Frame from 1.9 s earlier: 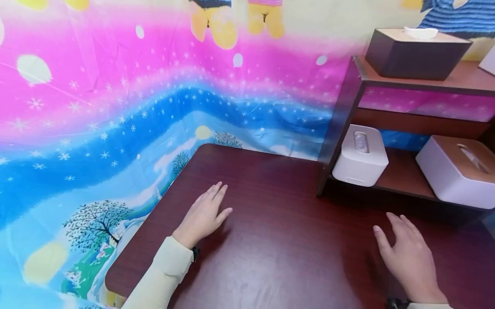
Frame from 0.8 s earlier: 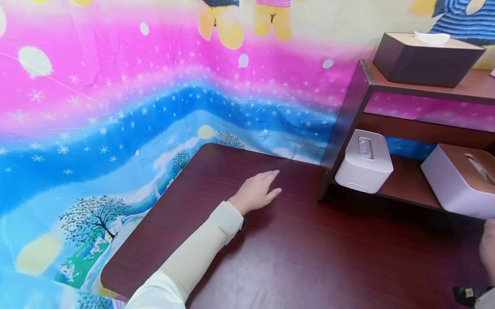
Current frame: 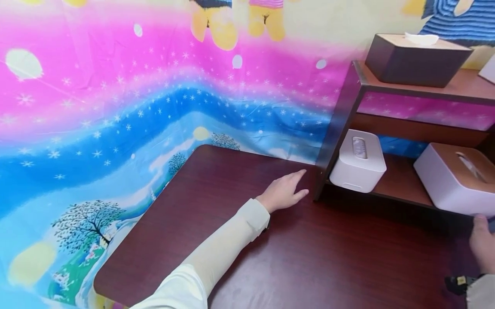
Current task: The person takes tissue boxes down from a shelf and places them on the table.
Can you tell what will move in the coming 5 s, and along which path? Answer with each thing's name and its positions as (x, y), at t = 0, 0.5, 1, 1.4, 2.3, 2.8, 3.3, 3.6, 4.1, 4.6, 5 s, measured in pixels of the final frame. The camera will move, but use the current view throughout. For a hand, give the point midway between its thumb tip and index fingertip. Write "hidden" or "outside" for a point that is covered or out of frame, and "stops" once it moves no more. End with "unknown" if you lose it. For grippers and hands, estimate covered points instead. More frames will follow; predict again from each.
dark brown wooden shelf: (424, 133) (424, 133) (435, 136) (436, 134) (423, 132) (409, 130) (397, 128) (390, 127) (378, 126) (368, 125) (359, 125)
left hand: (311, 181) (325, 185) (326, 183) (325, 180) (317, 179) (309, 178) (301, 178) (297, 177) (290, 175) (284, 176) (279, 175)

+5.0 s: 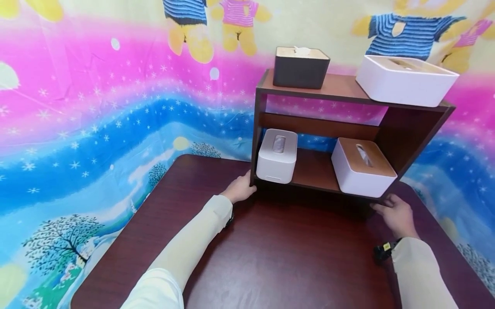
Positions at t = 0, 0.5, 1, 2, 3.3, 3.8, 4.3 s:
dark brown wooden shelf: (324, 128) (314, 127) (303, 125) (295, 124) stops
left hand: (258, 178) (249, 178) (240, 177) (233, 175) (232, 182) stops
right hand: (379, 202) (368, 200) (356, 197) (347, 194) stops

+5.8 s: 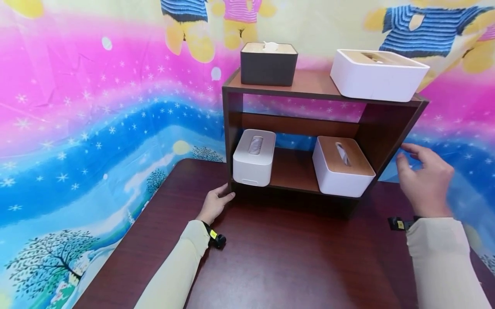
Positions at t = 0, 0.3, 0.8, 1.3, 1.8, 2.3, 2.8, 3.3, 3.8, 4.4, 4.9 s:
right hand: (405, 147) (412, 135) (420, 116) (425, 98) (426, 88) (418, 84) (411, 82) (409, 80) (413, 80) (412, 81) (415, 78)

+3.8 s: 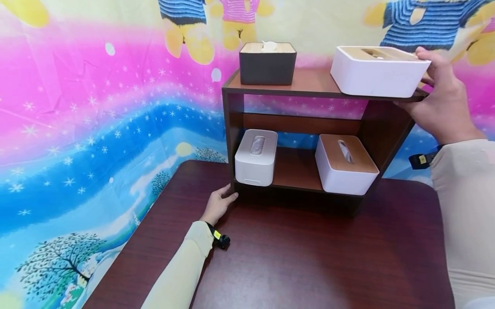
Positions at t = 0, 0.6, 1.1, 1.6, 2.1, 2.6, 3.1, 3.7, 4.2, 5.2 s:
large white tissue box with light wood lid: (379, 71) (379, 71) (385, 72) (385, 73) (384, 72) (392, 70) (401, 70) (407, 70) (410, 69) (436, 68)
right hand: (414, 76) (413, 77) (415, 74) (415, 73) (418, 70) (425, 68) (430, 68) (434, 67) (441, 63) (455, 64)

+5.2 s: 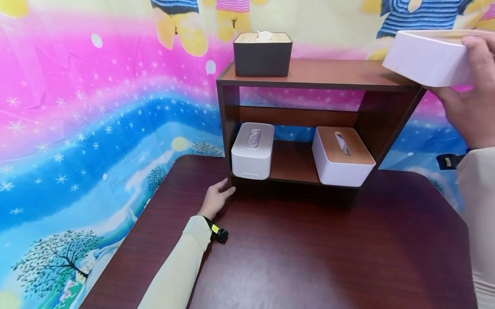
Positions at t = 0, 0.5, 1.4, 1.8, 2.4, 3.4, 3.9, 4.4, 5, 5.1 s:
large white tissue box with light wood lid: (435, 58) (447, 62) (456, 70) (460, 76) (466, 85) (458, 112) (451, 127) (447, 140) (444, 152) (443, 153)
right hand: (455, 53) (460, 61) (470, 70) unknown

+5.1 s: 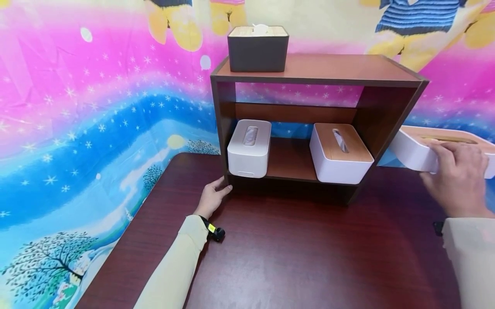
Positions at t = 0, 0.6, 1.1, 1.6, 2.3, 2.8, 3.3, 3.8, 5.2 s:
large white tissue box with light wood lid: (443, 150) (439, 158) (436, 165) (429, 170) (419, 179) (415, 182) (411, 188) (408, 191) (402, 196)
right hand: (436, 155) (429, 162) (422, 170) (415, 177) (408, 185) (405, 189) (401, 192) (399, 195) (386, 201)

